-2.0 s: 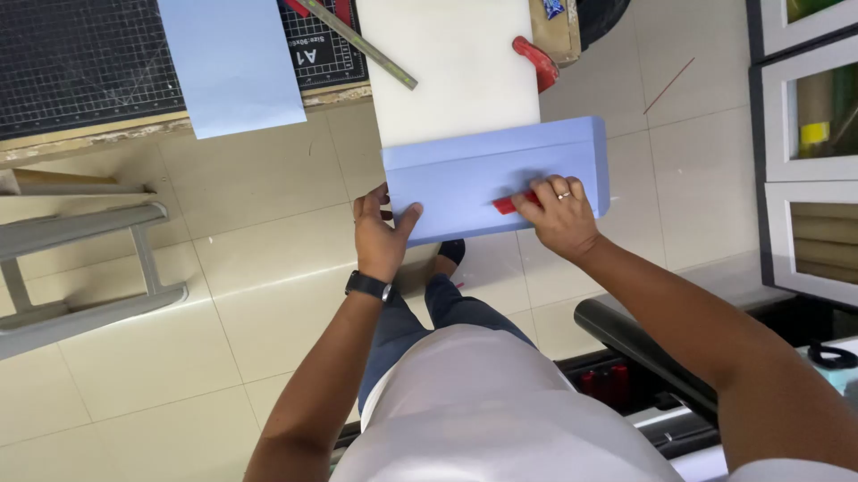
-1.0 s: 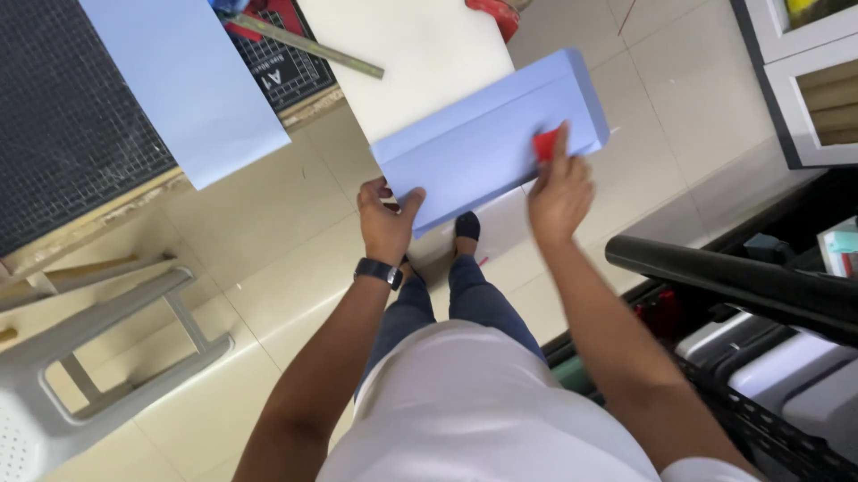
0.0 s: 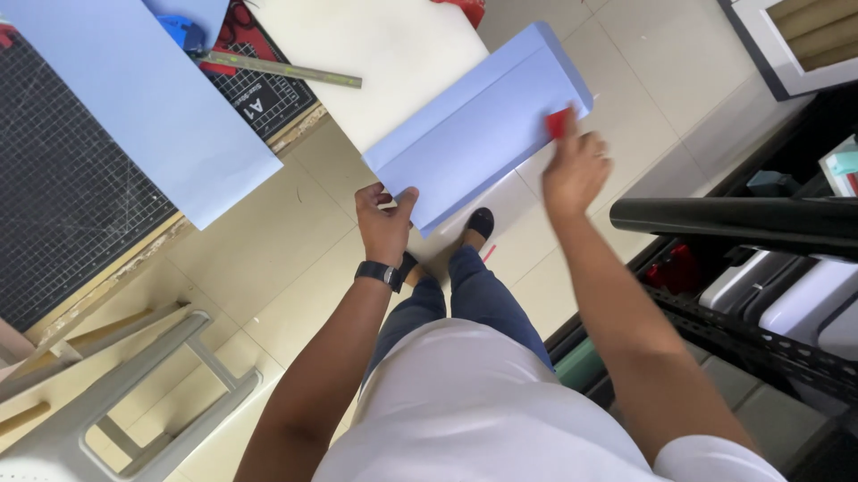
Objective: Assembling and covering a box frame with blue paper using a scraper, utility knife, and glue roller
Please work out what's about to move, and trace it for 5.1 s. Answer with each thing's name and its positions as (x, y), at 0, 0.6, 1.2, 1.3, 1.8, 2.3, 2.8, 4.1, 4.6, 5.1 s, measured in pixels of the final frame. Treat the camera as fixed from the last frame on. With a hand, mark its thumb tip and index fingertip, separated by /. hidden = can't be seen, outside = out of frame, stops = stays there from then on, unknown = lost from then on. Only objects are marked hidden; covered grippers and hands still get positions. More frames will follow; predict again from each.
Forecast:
red plastic scraper: (559, 125) (480, 161) (611, 98) (623, 97) (588, 121) (515, 152) (485, 169) (367, 167) (369, 173) (451, 112)
left hand: (413, 189)/(381, 189) (414, 188)/(379, 189) (414, 193)/(359, 184) (437, 189)/(386, 166) (523, 155)/(525, 120) (508, 167)/(512, 119) (439, 221)/(371, 198) (436, 226)/(381, 197) (401, 213)/(382, 196) (398, 203)/(380, 199)
right hand: (563, 144)/(570, 108) (490, 180)/(479, 151) (613, 119)/(624, 81) (615, 117)/(649, 76) (588, 140)/(609, 109) (525, 167)/(522, 137) (504, 186)/(487, 159) (386, 164)/(361, 158) (393, 180)/(364, 159) (463, 130)/(455, 94)

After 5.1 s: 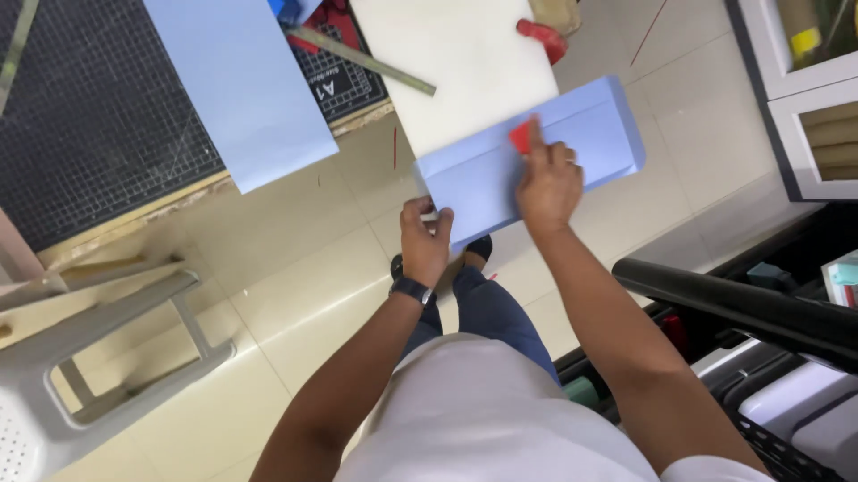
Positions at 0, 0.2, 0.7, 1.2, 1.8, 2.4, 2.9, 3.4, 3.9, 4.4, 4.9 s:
red plastic scraper: (523, 137) (488, 155) (496, 160) (522, 145) (466, 166) (605, 112) (562, 139) (465, 210) (533, 196) (557, 196) (448, 221)
left hand: (445, 210)/(427, 202) (449, 210)/(431, 202) (448, 210)/(430, 202) (430, 205)/(430, 201) (423, 202)/(433, 200) (431, 203)/(435, 200) (429, 201)/(435, 202) (433, 201)/(436, 202) (435, 202)/(435, 201) (439, 204)/(435, 201) (430, 204)/(431, 203)
right hand: (528, 157)/(533, 121) (497, 175)/(494, 140) (499, 177)/(502, 147) (527, 167)/(528, 164) (475, 188)/(471, 167) (602, 131)/(623, 95) (566, 171)/(567, 150) (477, 236)/(463, 205) (548, 215)/(541, 189) (561, 214)/(564, 197) (470, 244)/(450, 213)

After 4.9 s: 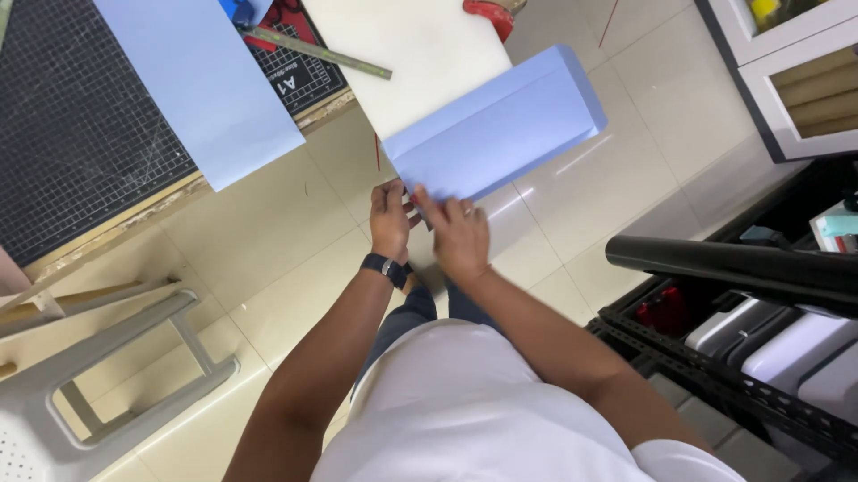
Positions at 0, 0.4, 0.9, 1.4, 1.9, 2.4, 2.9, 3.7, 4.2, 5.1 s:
box frame covered in blue paper: (493, 134) (493, 134) (492, 136) (496, 132) (492, 132) (495, 128) (500, 124) (507, 117) (505, 119) (489, 134)
red plastic scraper: (417, 198) (412, 172) (421, 156) (455, 129) (395, 161) (532, 118) (538, 106) (496, 138) (522, 156) (437, 37)
left hand: (398, 184)/(400, 185) (394, 182)/(399, 184) (384, 180)/(400, 188) (380, 178)/(400, 181) (377, 184)/(400, 181) (497, 178)/(474, 140) (504, 169)/(465, 132) (478, 190)/(443, 149) (477, 191)/(442, 150) (426, 161)/(390, 161)
right hand: (442, 219)/(417, 189) (427, 192)/(410, 166) (441, 178)/(421, 152) (476, 147)/(460, 122) (415, 159)/(392, 157) (544, 126)/(534, 102) (550, 112)/(542, 85) (519, 132)/(505, 132) (538, 152)/(523, 152) (567, 64)/(554, 73)

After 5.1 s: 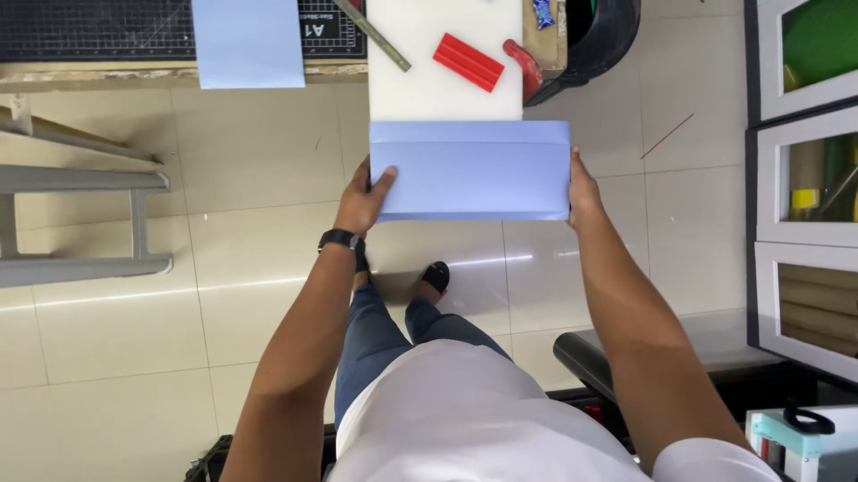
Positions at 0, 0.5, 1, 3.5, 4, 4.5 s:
box frame covered in blue paper: (469, 170) (451, 280) (264, 257) hidden outside outside
metal L-square ruler: (373, 33) (373, 33) (373, 33) hidden hidden outside
left hand: (401, 164)/(375, 149) (319, 272)/(315, 267) outside/(15, 372) outside outside outside
right hand: (573, 148)/(562, 152) (523, 275)/(511, 283) (244, 414)/(250, 330) unknown

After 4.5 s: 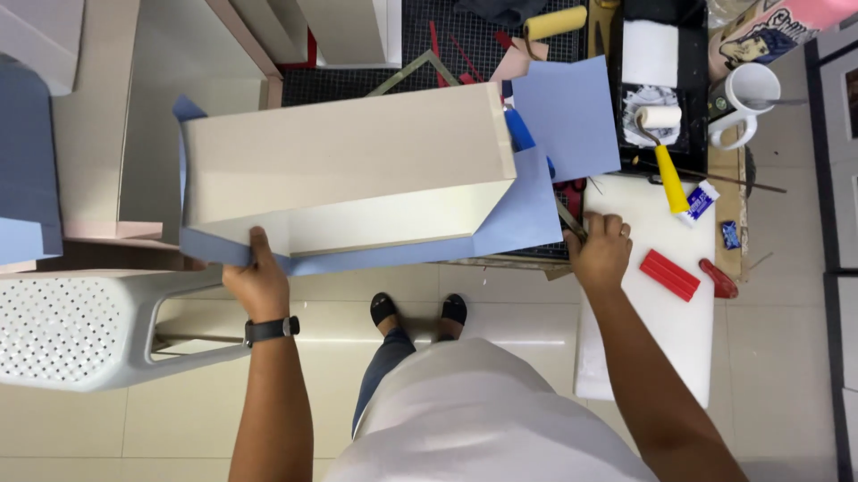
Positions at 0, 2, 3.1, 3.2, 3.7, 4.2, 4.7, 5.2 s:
beige box frame with blue paper flaps: (351, 177) (382, 203) stops
metal L-square ruler: (563, 214) (513, 218) (517, 143) (521, 144) (565, 130) (577, 42) (590, 81) (590, 81)
blue utility knife: (517, 129) (521, 125) (573, 219) (587, 217) (590, 206) (532, 153) (537, 127) (628, 169)
large blue paper sheet: (566, 114) (580, 111) (594, 100) (594, 100) (594, 100) (586, 101) (578, 91) (581, 89)
small blue paper offcut: (523, 208) (519, 203) (519, 203) (521, 204) (507, 224) (503, 217) (506, 223) (517, 203)
left hand: (259, 235)/(264, 237) (490, 67)/(495, 41) (498, 154)/(528, 148) (503, 159)/(532, 153) (512, 172)/(522, 179) (505, 161)/(514, 173) (513, 159)/(526, 170) (543, 141)/(550, 148)
right hand: (570, 234)/(586, 224) (514, 144)/(537, 131) (551, 220)/(566, 225) (563, 223)/(578, 229) (558, 221)/(570, 220) (500, 186)/(539, 169) (504, 158)/(545, 140) (600, 171)/(605, 182)

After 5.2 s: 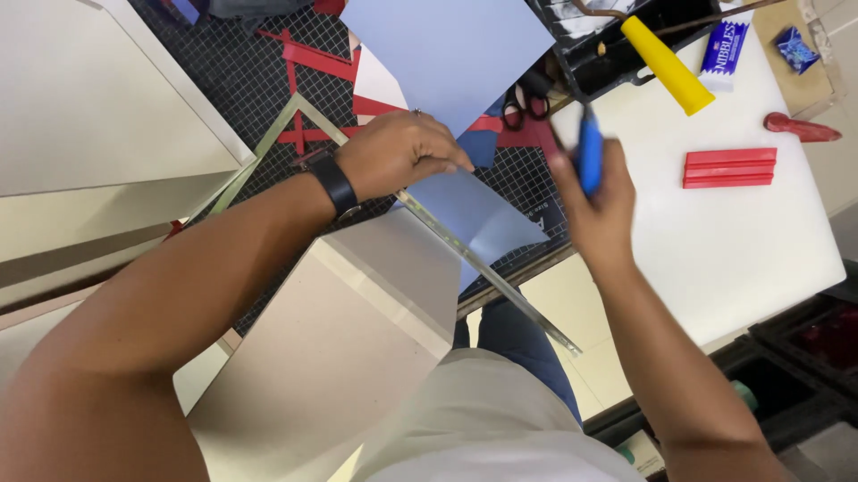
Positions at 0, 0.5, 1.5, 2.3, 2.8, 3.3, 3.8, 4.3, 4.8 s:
beige box frame with blue paper flaps: (335, 351) (335, 351) (335, 351) (335, 351) (335, 351) (335, 351) (335, 351) (335, 351) (277, 374)
metal L-square ruler: (426, 218) (419, 197) (387, 197) (380, 193) (390, 190) (390, 193) (398, 196) (403, 237) (482, 296)
blue utility knife: (589, 150) (466, 206) (494, 193) (468, 211) (429, 209) (429, 213) (530, 295) (589, 219) (548, 285)
small blue paper offcut: (480, 214) (482, 174) stops
left hand: (455, 164)/(470, 165) (386, 178)/(370, 112) (407, 196)/(330, 116) (403, 193)/(332, 116) (399, 193)/(330, 115) (400, 194)/(331, 116) (400, 195)/(330, 117) (343, 187)/(329, 141) (437, 313)/(430, 294)
right hand: (552, 159)/(568, 164) (453, 225)/(465, 216) (480, 224)/(492, 201) (468, 236)/(473, 205) (456, 247)/(439, 211) (480, 256)/(436, 215) (567, 338)/(536, 294) (587, 254)/(595, 211) (537, 328)/(547, 302)

